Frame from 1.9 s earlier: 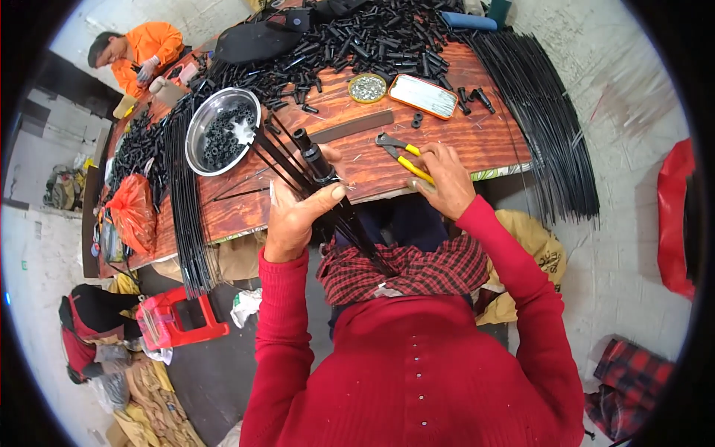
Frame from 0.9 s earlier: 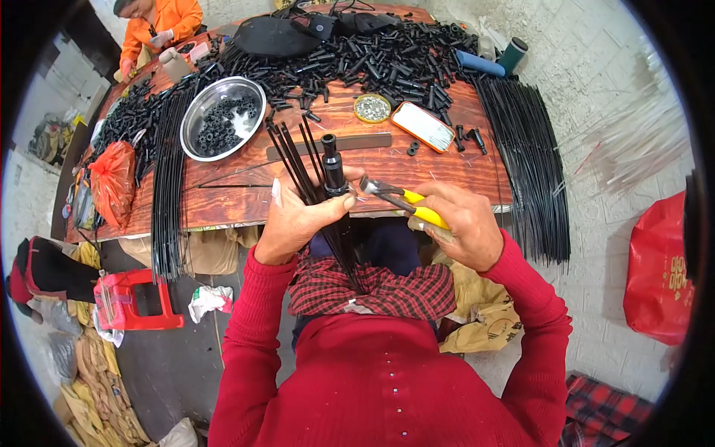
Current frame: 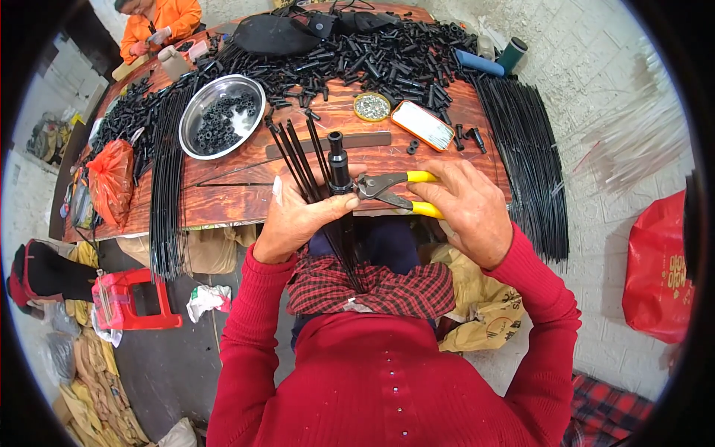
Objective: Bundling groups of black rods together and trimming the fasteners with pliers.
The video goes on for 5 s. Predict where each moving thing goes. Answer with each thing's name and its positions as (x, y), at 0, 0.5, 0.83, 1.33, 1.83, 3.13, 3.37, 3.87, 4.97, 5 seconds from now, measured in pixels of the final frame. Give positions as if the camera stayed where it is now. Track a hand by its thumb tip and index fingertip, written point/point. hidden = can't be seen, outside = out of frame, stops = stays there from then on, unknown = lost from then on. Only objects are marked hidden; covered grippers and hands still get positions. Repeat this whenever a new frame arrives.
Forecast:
yellow-handled cutting pliers: (408, 191) (417, 208) (421, 223) (428, 219) (426, 214) (431, 219) (426, 203) (426, 218) (417, 204) (418, 203)
bundle of black rods with plastic hub: (333, 208) (336, 213) (340, 219) (344, 216) (341, 210) (347, 211) (342, 206) (346, 211) (344, 201) (344, 200)
left hand: (358, 201)/(359, 171) (362, 215)/(362, 180) (372, 226)/(370, 189) (373, 219)/(371, 194) (365, 209)/(364, 181) (372, 212)/(374, 181) (371, 208)/(370, 179) (370, 217)/(373, 184) (366, 197)/(363, 173) (367, 197)/(364, 174)
right hand: (438, 208)/(423, 183) (431, 221)/(441, 207) (429, 223)/(443, 251) (446, 234)/(450, 242) (457, 211)/(450, 239) (466, 208)/(459, 250) (456, 218)/(452, 210) (457, 190)/(437, 252) (443, 237)/(432, 204) (443, 234)/(432, 204)

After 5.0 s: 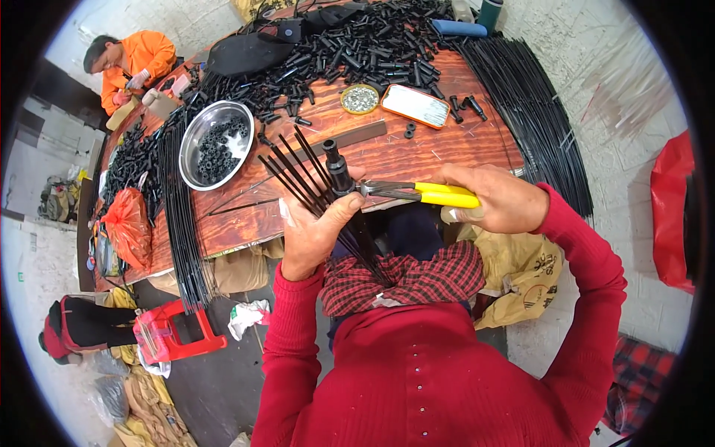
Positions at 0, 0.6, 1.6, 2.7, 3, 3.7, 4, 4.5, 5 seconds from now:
yellow-handled cutting pliers: (418, 191) (429, 198) (425, 194) (412, 199) (383, 175) (375, 149) (380, 152) (377, 148) (391, 147)
left hand: (361, 198)/(354, 175) (370, 210)/(367, 184) (366, 206)/(355, 176) (351, 214)/(335, 169) (359, 214)/(339, 168) (347, 203)/(347, 173) (357, 201)/(349, 173) (365, 208)/(356, 174) (369, 200)/(354, 163)
right hand: (450, 219)/(433, 189) (461, 211)/(434, 205) (455, 206)/(445, 211) (436, 212)/(416, 206) (389, 224)/(395, 177) (375, 196)/(380, 155) (380, 203)/(381, 156) (377, 200)/(359, 169) (386, 197)/(379, 158)

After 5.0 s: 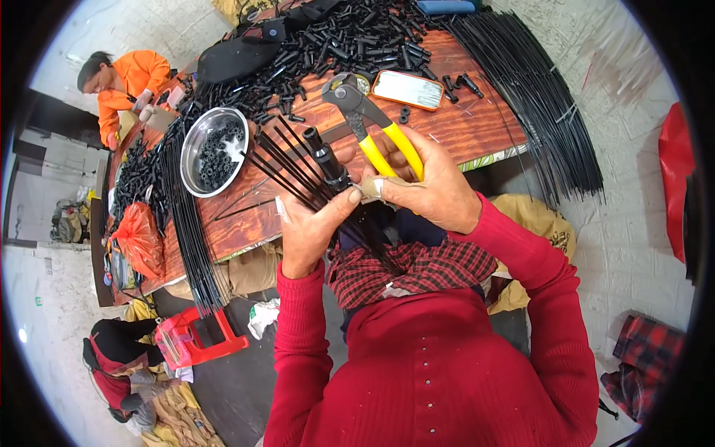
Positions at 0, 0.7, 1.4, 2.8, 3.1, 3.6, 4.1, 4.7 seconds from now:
yellow-handled cutting pliers: (377, 134) (366, 142) (405, 194) (405, 222) (410, 209) (415, 215) stops
bundle of black rods with plastic hub: (335, 197) (330, 200) (328, 205) (329, 213) (333, 208) stops
left hand: (361, 190)/(344, 154) (356, 195)/(338, 159) (351, 199)/(337, 170) (349, 218)/(344, 182) (358, 212)/(353, 181) (359, 214)/(352, 180) (363, 217)/(359, 178) (362, 220)/(360, 180)
right hand: (376, 186)/(367, 146) (370, 181)/(364, 153) (438, 207)/(415, 194) (420, 221)/(431, 252) (436, 247)/(433, 209) (434, 189)/(445, 252) (437, 191)/(455, 255) (447, 194)/(444, 251)

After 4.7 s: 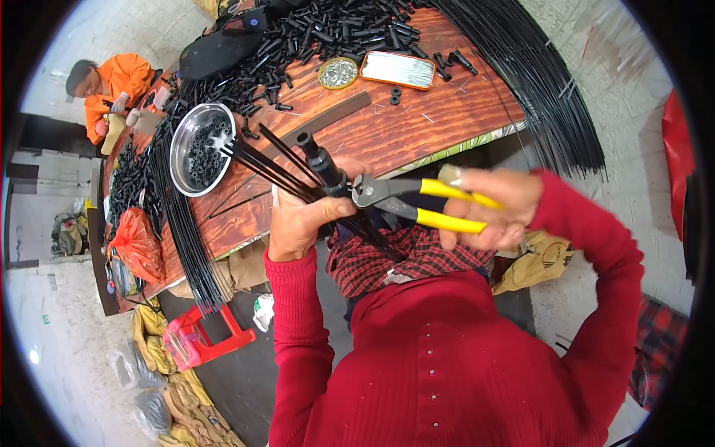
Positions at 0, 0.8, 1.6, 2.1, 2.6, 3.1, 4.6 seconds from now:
yellow-handled cutting pliers: (419, 201) (415, 175) (403, 212) (406, 190) (405, 187) (400, 187) (389, 107)
bundle of black rods with plastic hub: (331, 196) (332, 188) (325, 191) (326, 191) (324, 194) (322, 189) (293, 195)
left hand: (358, 210)/(354, 167) (359, 191)/(350, 157) (343, 194)/(338, 159) (344, 191)/(336, 157) (346, 195)/(337, 161) (341, 188)/(328, 155) (271, 169)/(285, 164)
right hand: (448, 179)/(446, 238) (452, 212)/(440, 155) (440, 208)/(416, 257) (441, 212)/(410, 195) (440, 202)/(412, 198) (420, 203)/(413, 209) (381, 133)/(387, 128)

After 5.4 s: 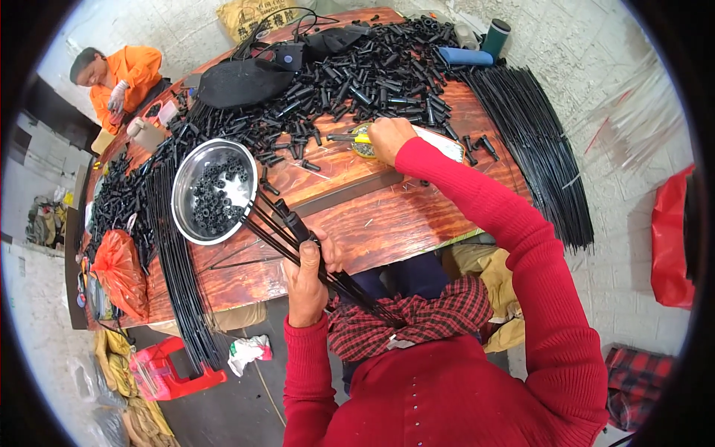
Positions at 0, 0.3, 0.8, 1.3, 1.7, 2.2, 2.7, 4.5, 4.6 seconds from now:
yellow-handled cutting pliers: (357, 137) (364, 131) (384, 175) (418, 213) (423, 231) (419, 262) (422, 253) (423, 215) (421, 218)
bundle of black rods with plastic hub: (316, 255) (317, 254) (336, 253) (361, 276) (368, 277) (364, 270) (364, 265) (382, 258) (381, 258)
left hand: (308, 243)/(322, 235) (307, 243)/(323, 232) (334, 235)/(349, 219) (382, 260)/(378, 237) (398, 265)/(389, 253) (391, 257)/(387, 248) (391, 255)/(387, 238) (400, 250)/(394, 213) (399, 250)/(394, 214)
right hand: (379, 140)/(380, 138) (376, 140)/(381, 135) (378, 202)/(377, 211) (399, 248)/(394, 248) (411, 264)/(415, 250) (426, 251)/(426, 245) (423, 253)/(420, 243) (406, 241)/(393, 225) (407, 238)/(397, 219)

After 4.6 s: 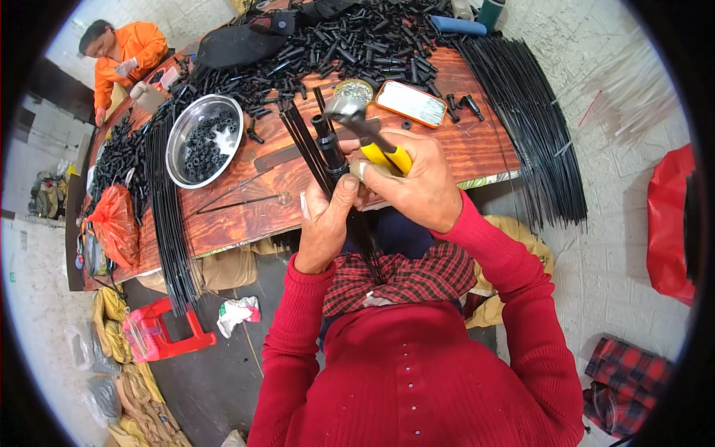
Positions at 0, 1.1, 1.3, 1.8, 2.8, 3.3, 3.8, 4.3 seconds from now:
yellow-handled cutting pliers: (377, 146) (407, 179) (404, 176) (398, 178) (388, 169) (393, 172) (392, 180) (393, 189)
bundle of black rods with plastic hub: (338, 186) (336, 186) (337, 184) (331, 184) (317, 188) (329, 190) (323, 194) (327, 197)
left hand: (353, 175)/(355, 147) (337, 174)/(361, 162) (343, 169)/(358, 157) (317, 167)/(351, 170) (295, 160)/(332, 151) (317, 169)/(345, 173) (300, 175)/(340, 187) (310, 181)/(345, 182)
right hand: (361, 163)/(354, 147) (414, 193)/(416, 199) (419, 188)/(421, 183) (401, 191)/(403, 204) (392, 181)/(398, 173) (406, 184)/(415, 173) (396, 193)/(409, 205) (396, 210)/(410, 224)

